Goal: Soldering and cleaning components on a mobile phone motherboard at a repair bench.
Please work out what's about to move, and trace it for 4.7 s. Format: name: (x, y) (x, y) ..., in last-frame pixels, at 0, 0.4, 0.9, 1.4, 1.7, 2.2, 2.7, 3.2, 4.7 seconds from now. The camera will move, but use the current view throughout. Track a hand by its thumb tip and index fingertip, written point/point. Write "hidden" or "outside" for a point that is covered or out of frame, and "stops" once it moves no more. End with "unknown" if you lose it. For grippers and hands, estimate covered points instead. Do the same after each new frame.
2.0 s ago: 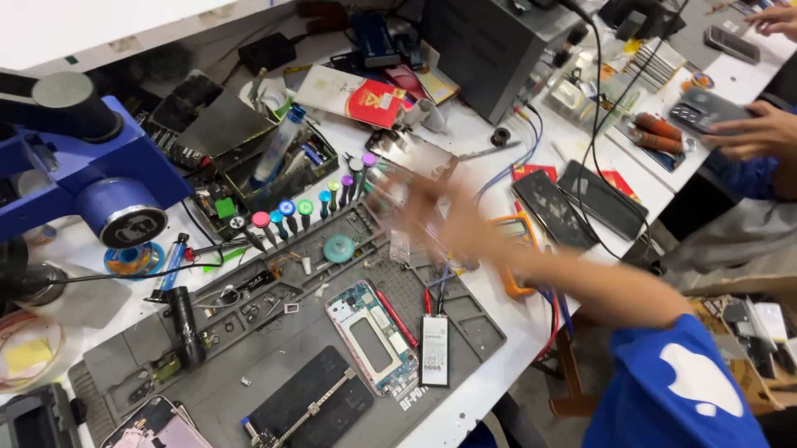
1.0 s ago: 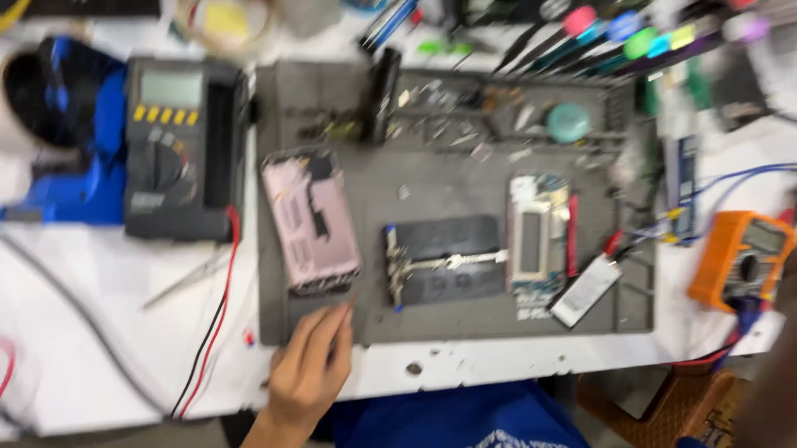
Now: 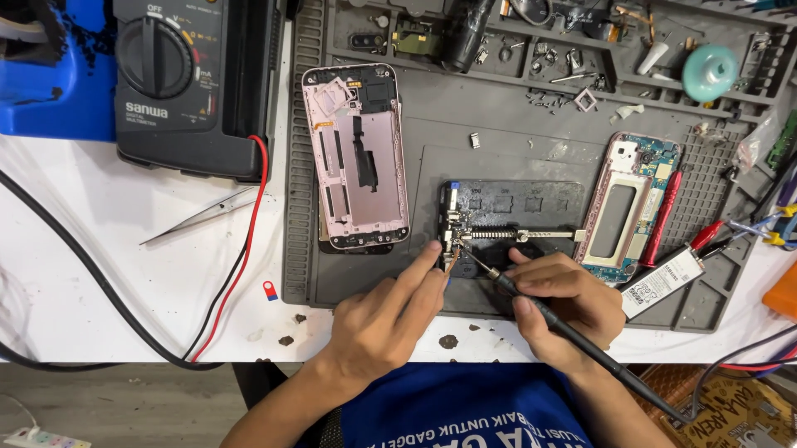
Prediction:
desoldering wick spool: (448, 264) (449, 260) (449, 261) (450, 263) (449, 264) (451, 266) (450, 267) (451, 269) (401, 297)
left hand: (436, 275)/(431, 284) (435, 270)/(433, 278) (434, 272)/(438, 268) (449, 277)/(433, 284) (445, 278)/(434, 289) (452, 280)/(437, 288) (454, 282)/(438, 292) (451, 287)/(440, 292) (434, 274)/(430, 275)
right hand: (521, 298)/(530, 294) (515, 297)/(525, 291) (509, 296)/(519, 293) (508, 294)/(518, 291) (507, 291)/(519, 290) (507, 291)/(518, 289) (505, 293)/(517, 290) (505, 295)/(516, 294) (502, 300)/(512, 298)

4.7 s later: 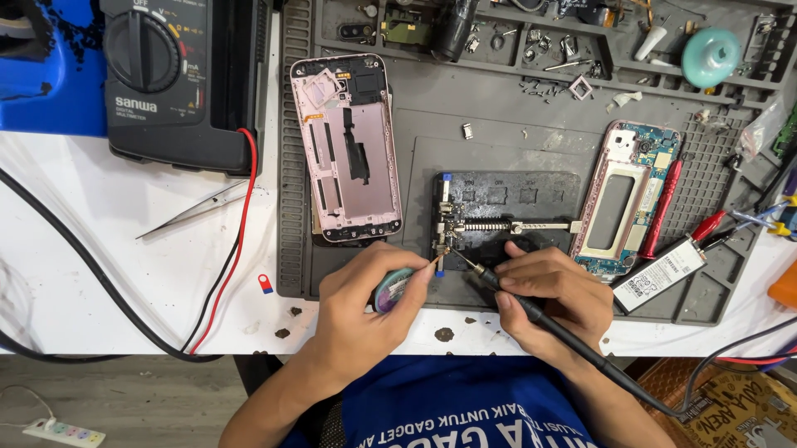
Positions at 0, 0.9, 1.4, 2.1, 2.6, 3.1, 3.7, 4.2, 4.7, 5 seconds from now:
desoldering wick spool: (394, 290) (380, 277) (382, 279) (388, 278) (393, 284) (396, 293) (397, 293) (406, 288) stops
black soldering iron: (554, 327) (545, 328) (544, 327) (553, 329) (548, 329) (544, 329) (544, 329) (543, 322) stops
left hand: (427, 266)/(422, 268) (411, 257)/(412, 255) (413, 257)/(413, 255) (420, 254)/(420, 252) (424, 260)/(422, 258) (431, 270)/(428, 264) (433, 270)/(429, 263) (431, 260)/(428, 256) stops

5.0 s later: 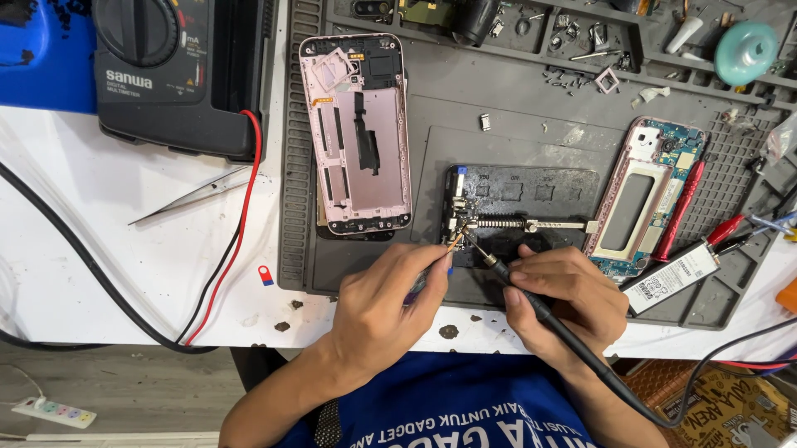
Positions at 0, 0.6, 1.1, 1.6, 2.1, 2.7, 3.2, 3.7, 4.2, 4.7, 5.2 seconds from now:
desoldering wick spool: (416, 286) (409, 283) (408, 281) (404, 286) (402, 284) (397, 285) (410, 284) (401, 282) stops
left hand: (444, 257)/(443, 251) (438, 253)/(436, 246) (436, 253)/(434, 246) (434, 258)/(433, 253) (430, 254)/(429, 250) (427, 253)/(424, 251) (438, 256)/(438, 250) (427, 254)/(424, 248) stops
right hand: (507, 288)/(518, 284) (505, 287)/(517, 283) (501, 287)/(514, 283) (500, 289)/(511, 286) (502, 290)/(511, 286) (515, 296)/(526, 287) (504, 296)/(515, 288) (519, 298)/(530, 292) (510, 298)/(519, 292) stops

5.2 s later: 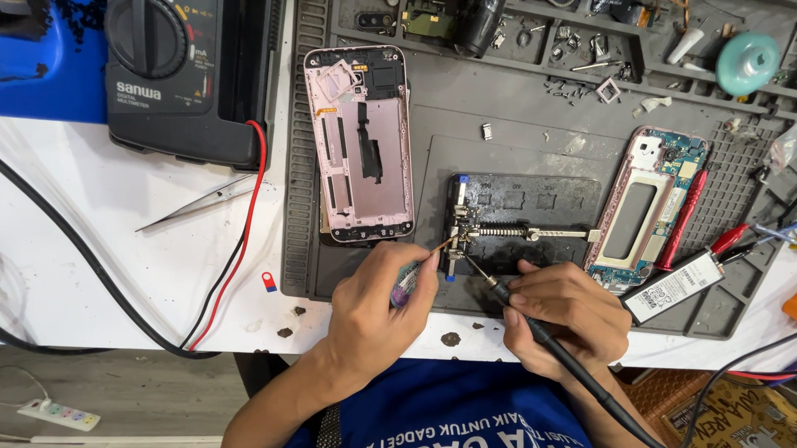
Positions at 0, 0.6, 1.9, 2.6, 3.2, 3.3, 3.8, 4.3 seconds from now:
desoldering wick spool: (403, 286) (399, 289) (447, 261) (446, 264) (424, 309) (409, 316) (377, 293) (381, 287)
black soldering iron: (548, 342) (547, 340) (544, 336) (542, 338) (549, 355) (567, 350) (564, 349) (564, 335)
left hand: (432, 258)/(426, 258) (427, 260)/(421, 259) (442, 273)/(435, 274) (443, 273)/(436, 276) (443, 282)/(436, 289) (436, 282)/(428, 289) (408, 266)/(393, 266) (412, 260)/(401, 263)
right hand: (507, 305)/(520, 306) (516, 311)/(527, 309) (512, 312)/(527, 308) (506, 310)/(518, 304) (514, 320)/(521, 316) (539, 326)/(549, 321) (523, 311)/(532, 305) (529, 306)/(542, 299)

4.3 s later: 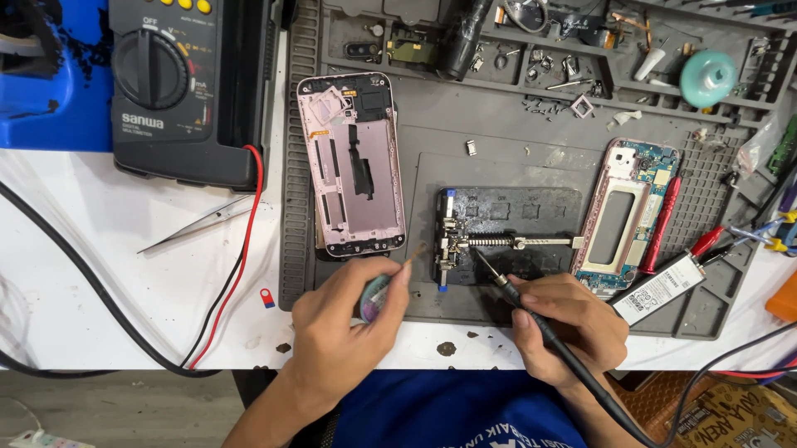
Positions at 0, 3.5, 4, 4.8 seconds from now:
desoldering wick spool: (374, 299) (401, 259) (130, 220) (101, 188)
left hand: (403, 272)/(393, 274) (383, 246)/(370, 249) (87, 215)/(74, 210) (223, 300)/(227, 285)

